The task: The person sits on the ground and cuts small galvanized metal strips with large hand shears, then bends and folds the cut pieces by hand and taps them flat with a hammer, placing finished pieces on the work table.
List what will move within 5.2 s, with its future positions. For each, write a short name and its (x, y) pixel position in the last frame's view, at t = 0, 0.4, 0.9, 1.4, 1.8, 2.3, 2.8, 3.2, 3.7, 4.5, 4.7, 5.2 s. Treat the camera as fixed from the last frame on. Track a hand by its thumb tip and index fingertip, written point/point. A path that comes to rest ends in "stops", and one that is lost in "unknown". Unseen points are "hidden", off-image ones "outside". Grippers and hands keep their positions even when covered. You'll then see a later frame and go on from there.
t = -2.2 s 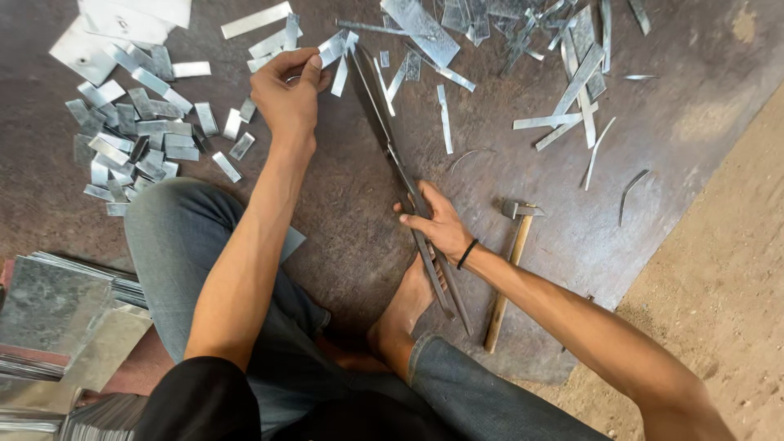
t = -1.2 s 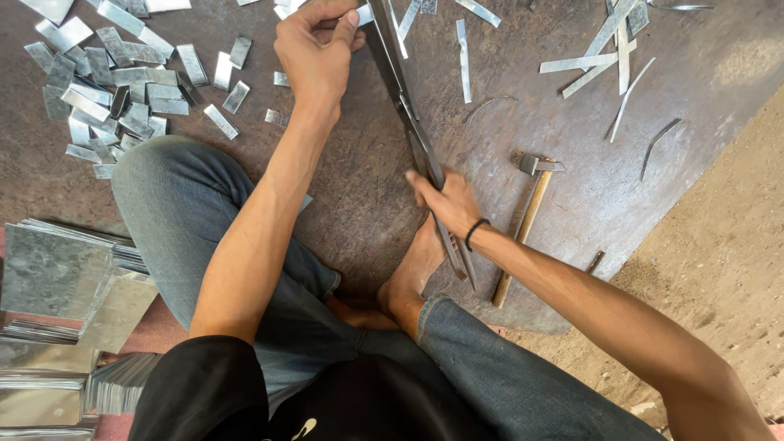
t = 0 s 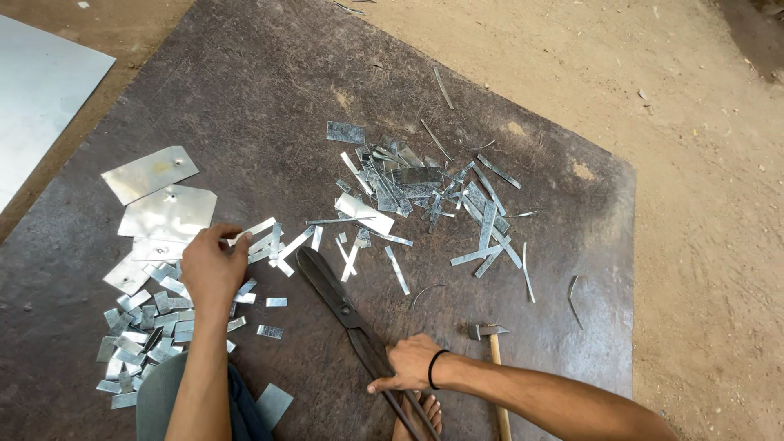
large hand shears: (347, 314) (353, 314) (354, 319) (353, 322) (350, 323) (341, 336) stops
galvanized metal strip: (258, 227) (258, 227) (258, 227) (258, 227) (254, 237) (369, 272) (361, 272) (362, 266) (349, 271) (349, 278) (350, 275) (360, 277)
left hand: (249, 236)/(237, 231) (247, 245)/(245, 234) (254, 247)/(244, 230) (255, 254)/(238, 236) (240, 257)/(232, 251) (364, 283)/(363, 275) (353, 271)/(346, 268) (348, 265)/(339, 260) (338, 269)/(328, 267) (339, 268)/(342, 286) (341, 267)/(344, 284) (356, 284)/(358, 272)
right hand: (372, 393)/(413, 367) (378, 397)/(420, 376) (379, 401)/(423, 380) (379, 406)/(421, 383) (376, 408)/(417, 384) (380, 280)/(386, 251) (379, 278)/(377, 270) (381, 269)/(374, 262) (365, 277)/(360, 268) (359, 284)/(355, 273) (356, 281)/(352, 273) (368, 279)/(367, 274)

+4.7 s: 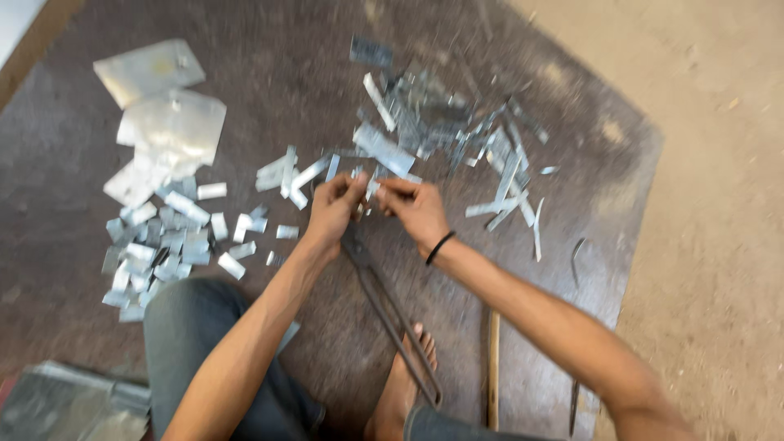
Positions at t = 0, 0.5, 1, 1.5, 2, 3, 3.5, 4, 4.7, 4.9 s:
galvanized metal strip: (372, 186) (382, 190) (376, 192) (390, 192) (392, 196) (379, 187) (320, 133) (321, 133) (321, 146) (311, 149)
left hand: (364, 176)/(365, 196) (379, 196)/(380, 185) (380, 200)/(381, 186) (382, 202)/(382, 185) (385, 210)/(385, 195) (377, 194)/(375, 178) (316, 148)/(316, 143) (316, 149)/(317, 142) (318, 155)/(311, 154) (311, 155)/(303, 155)
right hand: (379, 193)/(374, 186) (389, 194)/(388, 190) (389, 191)/(383, 192) (385, 197)/(382, 197) (385, 202)/(382, 203) (394, 182)/(382, 184) (538, 123)/(478, 98) outside (383, 325)/(388, 309) (394, 323)/(395, 308)

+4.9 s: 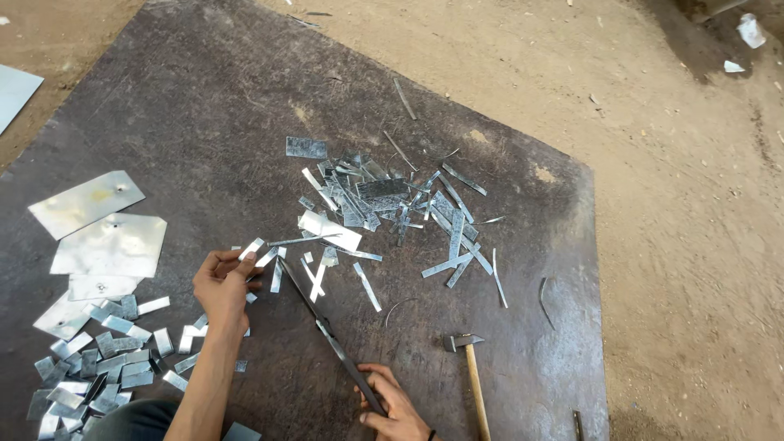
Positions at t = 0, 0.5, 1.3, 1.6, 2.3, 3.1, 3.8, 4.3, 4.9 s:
galvanized metal strip: (252, 249) (261, 253) (291, 275) (285, 274) (192, 248) (175, 253) (173, 246) hidden hidden
left hand: (252, 254)/(244, 255) (261, 260)/(256, 250) (291, 282)/(290, 272) (289, 278)/(286, 268) (192, 253)/(191, 249) (171, 250)/(176, 246) (166, 246)/(177, 251) (189, 261)/(177, 249) (257, 277)/(259, 262)
right hand: (365, 414)/(364, 397) (371, 409)/(369, 387) (362, 393)/(366, 411) (355, 384)/(362, 387) (355, 389)/(367, 403) (355, 391)/(369, 409) (354, 390)/(371, 407) (358, 393)/(369, 405) (356, 387)/(369, 400)

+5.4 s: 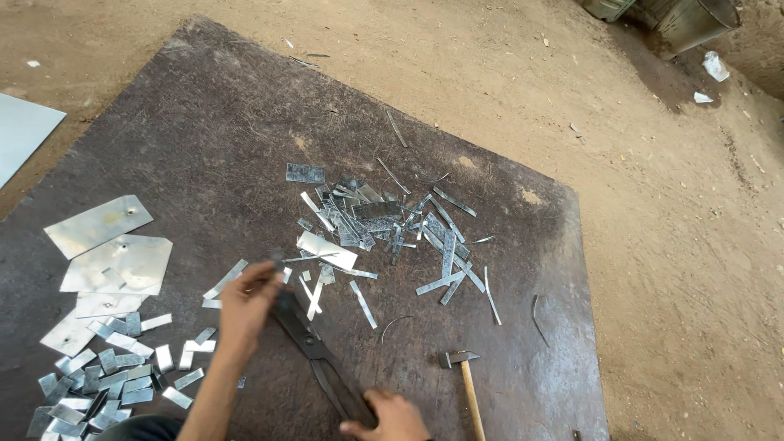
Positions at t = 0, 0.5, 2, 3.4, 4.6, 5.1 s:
large hand shears: (312, 344) (303, 330) (303, 330) (303, 330) (312, 319) (311, 320)
galvanized metal strip: (274, 272) (371, 343) (356, 319) (331, 298) (270, 270) (293, 284)
left hand: (283, 275)/(279, 260) (351, 342)/(349, 338) (351, 317)/(338, 310) (317, 304)/(320, 293) (258, 278)/(254, 278) (286, 287)/(287, 284)
right hand: (340, 425)/(362, 403) (392, 344)/(393, 343) (358, 334)/(354, 322) (359, 346)/(365, 333) (368, 426)/(361, 384) (362, 424)/(360, 404)

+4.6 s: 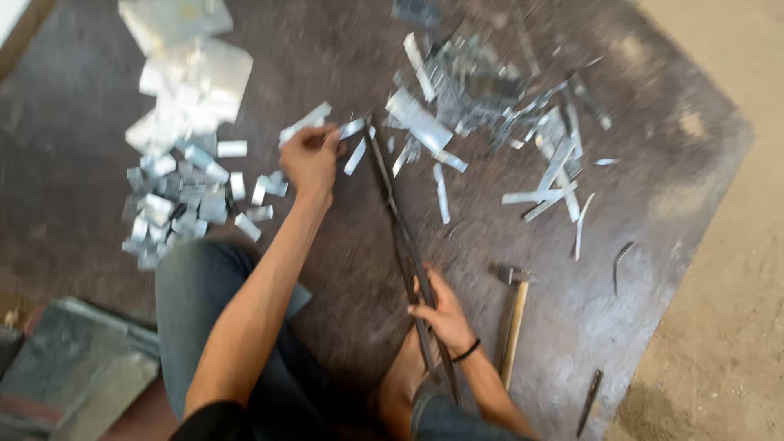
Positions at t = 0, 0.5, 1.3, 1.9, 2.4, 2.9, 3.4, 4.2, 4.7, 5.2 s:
galvanized metal strip: (352, 127) (373, 151) (362, 132) hidden hidden hidden hidden hidden hidden hidden
galvanized metal strip: (299, 150) (299, 150) (299, 150) (299, 150) (363, 188) (420, 221) (425, 242) (430, 228) (431, 219) (425, 210)
left hand: (337, 133)/(333, 131) (366, 152)/(367, 148) (354, 133)/(355, 129) (261, 152)/(248, 143) (298, 152)/(305, 137) (420, 222)/(425, 207) (422, 236)/(430, 220) (417, 225)/(420, 225) (424, 222)/(427, 222) (419, 205)/(421, 209)
right hand: (413, 310)/(416, 271) (409, 309)/(412, 292) (402, 281)/(408, 292) (406, 292)/(409, 300) (403, 284)/(413, 288) (410, 281)/(445, 231) (415, 269)/(436, 214) (410, 249)/(430, 216) (434, 221)/(439, 219) (433, 214)/(435, 208)

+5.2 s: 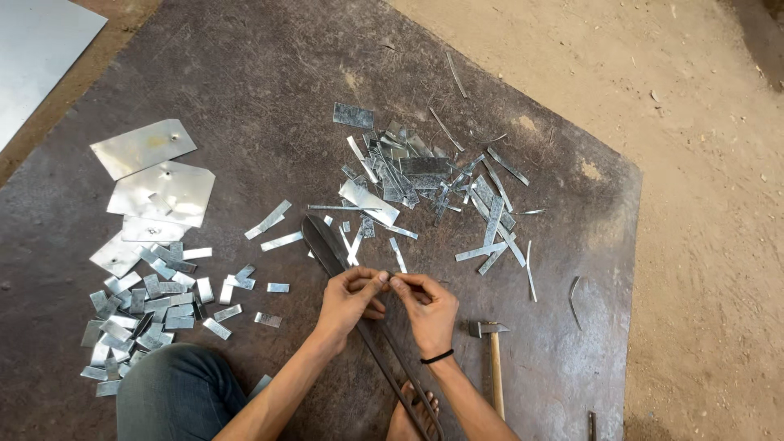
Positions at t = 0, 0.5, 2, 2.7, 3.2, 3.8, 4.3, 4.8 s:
wooden-handled hammer: (496, 372) (496, 372) (499, 382) (482, 382) (512, 417) (514, 400) (476, 384) (515, 380)
galvanized metal strip: (390, 281) (395, 291) (444, 322) (445, 329) (446, 329) (447, 329) (443, 328) (451, 335)
left hand: (383, 276)/(386, 279) (391, 290)/(400, 287) (424, 326)/(441, 308) (421, 332)/(432, 325) (420, 335)/(430, 327) (419, 336)/(429, 328) (419, 337)/(428, 326) (432, 339)/(443, 329)
right hand: (397, 282)/(398, 276) (401, 306)/(402, 286) (492, 418)/(520, 415) (497, 432)/(506, 431) (504, 430)/(510, 432) (502, 433)/(499, 438) (486, 430)/outside (506, 403)/(515, 393)

